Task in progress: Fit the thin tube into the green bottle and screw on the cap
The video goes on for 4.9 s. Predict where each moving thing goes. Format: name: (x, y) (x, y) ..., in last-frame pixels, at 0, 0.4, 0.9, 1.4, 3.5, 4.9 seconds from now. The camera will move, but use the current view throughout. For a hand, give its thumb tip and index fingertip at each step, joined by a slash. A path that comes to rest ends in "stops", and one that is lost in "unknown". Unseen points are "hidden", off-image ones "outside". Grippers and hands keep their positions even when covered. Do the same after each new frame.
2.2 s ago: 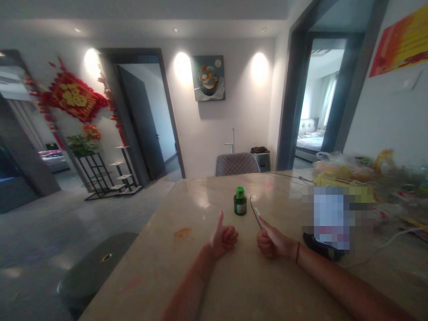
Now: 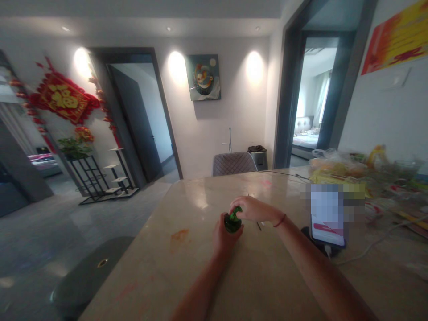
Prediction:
green glass bottle: (232, 224) (234, 225) (233, 224) (234, 225) (227, 221) (233, 211)
shiny green cap: (236, 212) (240, 212) (237, 214) (240, 212) (262, 205) (261, 207)
left hand: (242, 227)/(231, 216) (243, 229)/(232, 214) (241, 228)/(230, 214) (242, 228)/(231, 214) (237, 223)/(225, 213) (223, 217)/(224, 211)
right hand: (236, 214)/(227, 213) (235, 219)/(230, 201) (238, 213)/(232, 197) (245, 216)/(235, 212) (258, 208)/(265, 200) (236, 216)/(233, 202)

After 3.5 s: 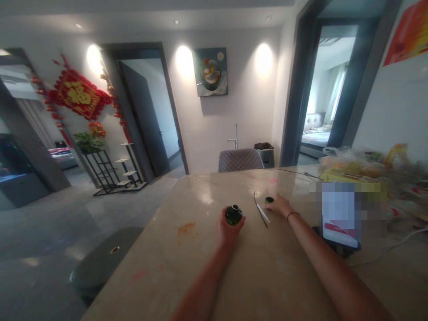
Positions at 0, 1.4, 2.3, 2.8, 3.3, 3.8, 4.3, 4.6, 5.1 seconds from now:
green glass bottle: (233, 216) (239, 207) stops
thin black reed stick: (259, 210) (259, 210) (255, 204) (255, 209) (256, 204) (256, 199) (264, 178) (254, 180) (246, 181)
left hand: (244, 218)/(231, 208) (229, 212)/(230, 206) (233, 212)/(229, 206) stops
right hand: (265, 204)/(271, 197) (242, 211)/(239, 197) (259, 213)/(257, 209) (260, 215)/(258, 210) unknown

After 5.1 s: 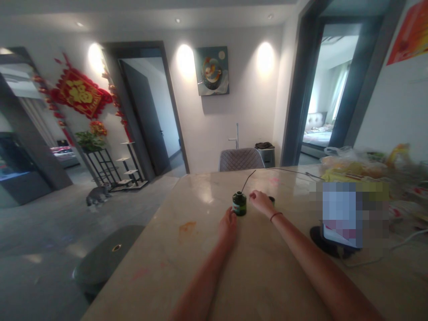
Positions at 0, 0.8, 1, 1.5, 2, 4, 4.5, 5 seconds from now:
green glass bottle: (239, 204) (239, 204) (239, 204) (239, 204) (239, 204) hidden (245, 194) (243, 192)
thin black reed stick: (246, 181) (246, 181) (246, 181) (246, 181) (246, 181) hidden (241, 170) (235, 170)
thin white tube: hidden (258, 223) (255, 225) (252, 184) (242, 189) hidden hidden hidden
left hand: (234, 214)/(233, 207) (234, 212)/(234, 208) (234, 212)/(234, 208) (234, 212)/(234, 208) (234, 212)/(235, 209) (228, 210)/(228, 206) (228, 211)/(228, 207) (231, 215)/(222, 204)
right hand: (252, 197)/(250, 197) (256, 213)/(252, 210) (251, 215)/(250, 214) (257, 179)/(260, 176) (244, 183)/(242, 183) unknown

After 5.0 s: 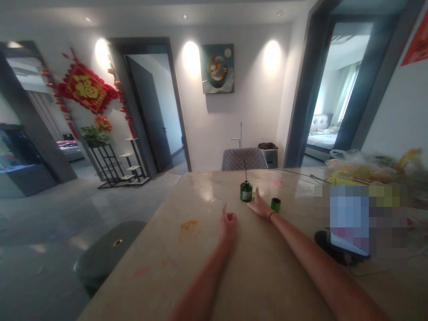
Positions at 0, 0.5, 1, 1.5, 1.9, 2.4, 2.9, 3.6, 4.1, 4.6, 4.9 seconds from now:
thin black reed stick: (245, 169) (245, 169) (245, 169) (245, 169) (245, 169) (245, 169) (245, 169) (245, 169) (239, 170) (262, 155) (274, 203)
thin white tube: hidden hidden hidden hidden hidden hidden hidden hidden hidden (254, 179) (271, 213)
left hand: (233, 215)/(224, 204) (229, 223)/(236, 203) (235, 218)/(230, 206) (234, 219)/(229, 206) (234, 219)/(229, 207) (234, 220)/(230, 208) (234, 219)/(230, 208) (233, 220)/(232, 211) (234, 221)/(235, 218) (234, 219)/(235, 220) (235, 219)/(235, 222)
right hand: (250, 203)/(257, 184) (268, 216)/(253, 207) (250, 186)/(246, 181) (246, 182)/(246, 186) (244, 184)/(246, 186) (245, 183)/(243, 180) (246, 180)/(244, 179) (246, 181)/(244, 179) (243, 180)/(242, 179) (258, 169)/(258, 169) (267, 201)/(268, 199)

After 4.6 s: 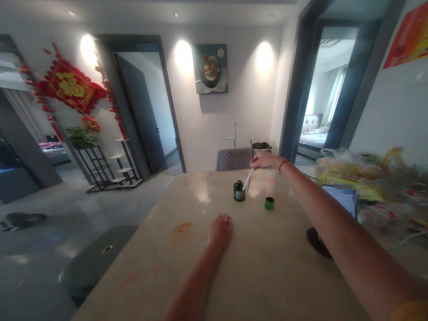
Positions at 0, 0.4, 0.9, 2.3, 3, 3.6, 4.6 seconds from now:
green glass bottle: (239, 192) (239, 192) (239, 192) (229, 216) (230, 214) (226, 209) (232, 204)
shiny green cap: (269, 203) (269, 203) (267, 197) (230, 200) (230, 201) (226, 194) (233, 190)
thin black reed stick: (253, 156) (266, 203) (242, 191) stops
thin white tube: (248, 179) (269, 212) (253, 213) stops
left hand: (229, 220)/(230, 221) (230, 220)/(230, 223) (229, 220)/(230, 223) (236, 224)/(225, 210) (238, 224)/(226, 210) (228, 216)/(218, 206) (213, 201)/(219, 222)
right hand: (252, 169)/(252, 170) (261, 201)/(262, 199) (259, 195)/(262, 193) (229, 209)/(230, 197) (246, 199)/(248, 190) (265, 212)/(262, 209) (251, 196)/(256, 220)

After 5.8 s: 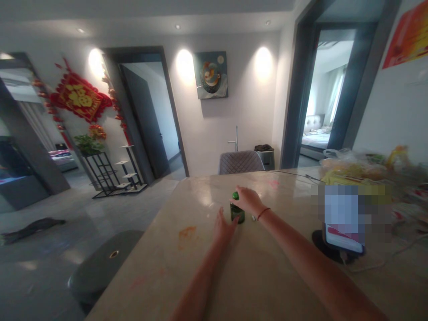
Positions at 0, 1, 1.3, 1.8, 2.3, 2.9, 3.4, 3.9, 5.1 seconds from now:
shiny green cap: (235, 196) (237, 211) (241, 215) (241, 214) (244, 211) (245, 210) (243, 209) (243, 208) hidden
left hand: (235, 219)/(223, 206) (240, 220)/(230, 208) (242, 222)/(233, 210) stops
right hand: (230, 199)/(236, 193) (234, 202)/(243, 207) (239, 207)/(244, 207) (239, 209)/(243, 196) (244, 215)/(240, 195) (246, 217)/(240, 200) (246, 211)/(241, 202) (245, 215)/(239, 198) unknown

